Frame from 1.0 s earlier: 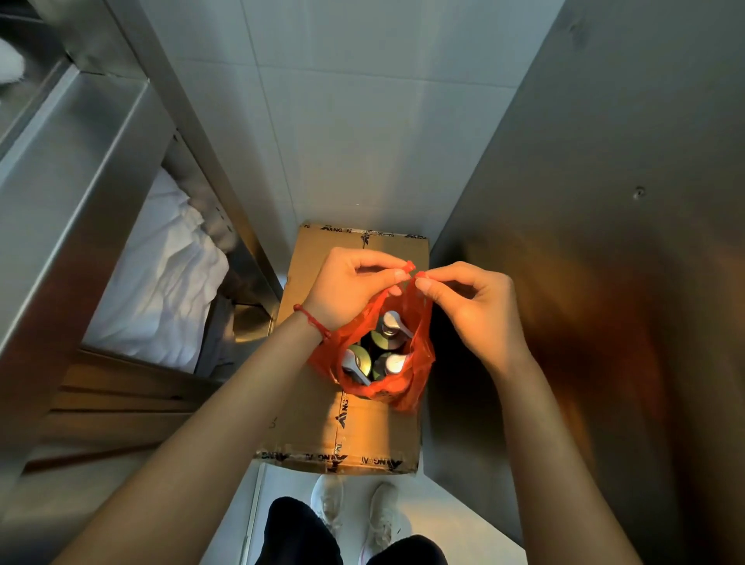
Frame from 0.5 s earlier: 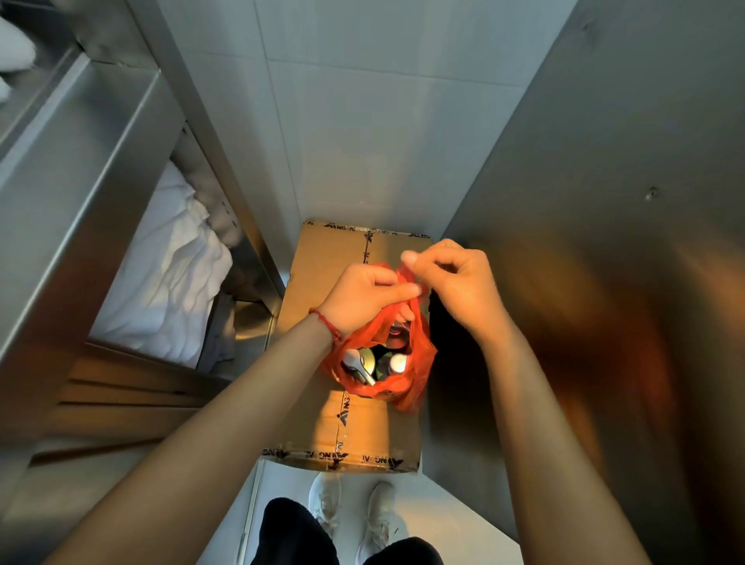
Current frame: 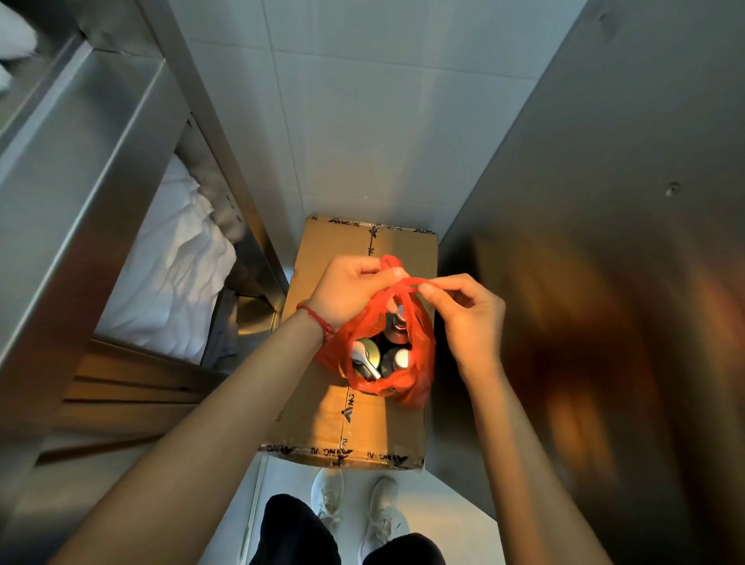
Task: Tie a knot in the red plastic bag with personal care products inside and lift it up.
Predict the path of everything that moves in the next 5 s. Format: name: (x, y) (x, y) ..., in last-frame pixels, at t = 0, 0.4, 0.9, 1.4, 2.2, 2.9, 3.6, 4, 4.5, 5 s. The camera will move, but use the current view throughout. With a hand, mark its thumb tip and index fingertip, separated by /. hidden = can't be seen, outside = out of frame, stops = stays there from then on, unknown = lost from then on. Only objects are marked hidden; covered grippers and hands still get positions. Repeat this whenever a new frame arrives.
red plastic bag with pump bottles: (382, 345) (374, 345) (376, 346) (385, 342) (379, 339) (377, 345) (360, 403) (378, 509) outside outside
left hand: (401, 271)/(406, 283) (385, 273)/(393, 278) (388, 274)/(394, 266) (380, 276)/(392, 281) (383, 280)/(389, 267) (393, 284)/(402, 266) (325, 318)/(328, 294) (311, 490)/(288, 440) outside outside
right hand: (419, 289)/(425, 282) (387, 303)/(403, 287) (390, 300)/(393, 321) (404, 287)/(401, 290) (405, 284)/(406, 285) (390, 315)/(382, 289) (376, 336)/(369, 347) (364, 434)/(362, 452) outside outside

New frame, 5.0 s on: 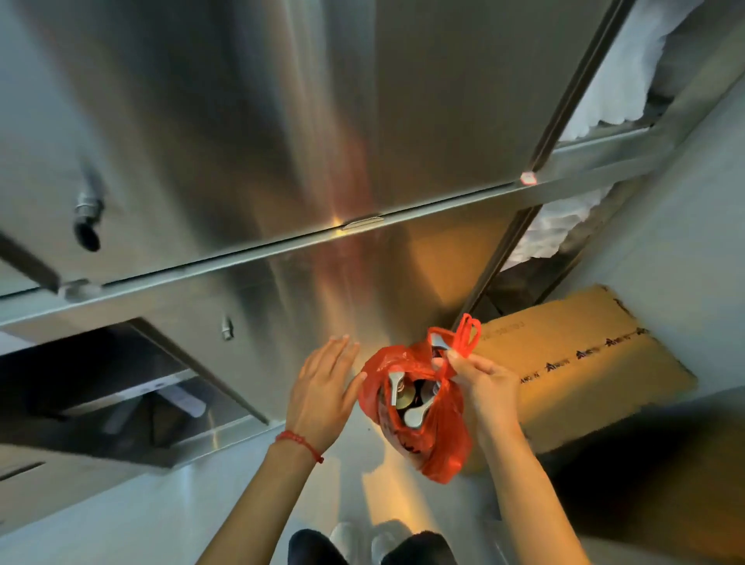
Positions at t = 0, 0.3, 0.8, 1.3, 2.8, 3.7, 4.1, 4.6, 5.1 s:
red plastic bag with pump bottles: (416, 404) (357, 435) outside outside outside outside outside outside outside
left hand: (364, 371)/(353, 352) (283, 430)/(272, 422) outside outside unknown
right hand: (442, 352)/(437, 356) (367, 380)/(364, 390) (169, 510)/(160, 535) outside outside outside outside outside outside

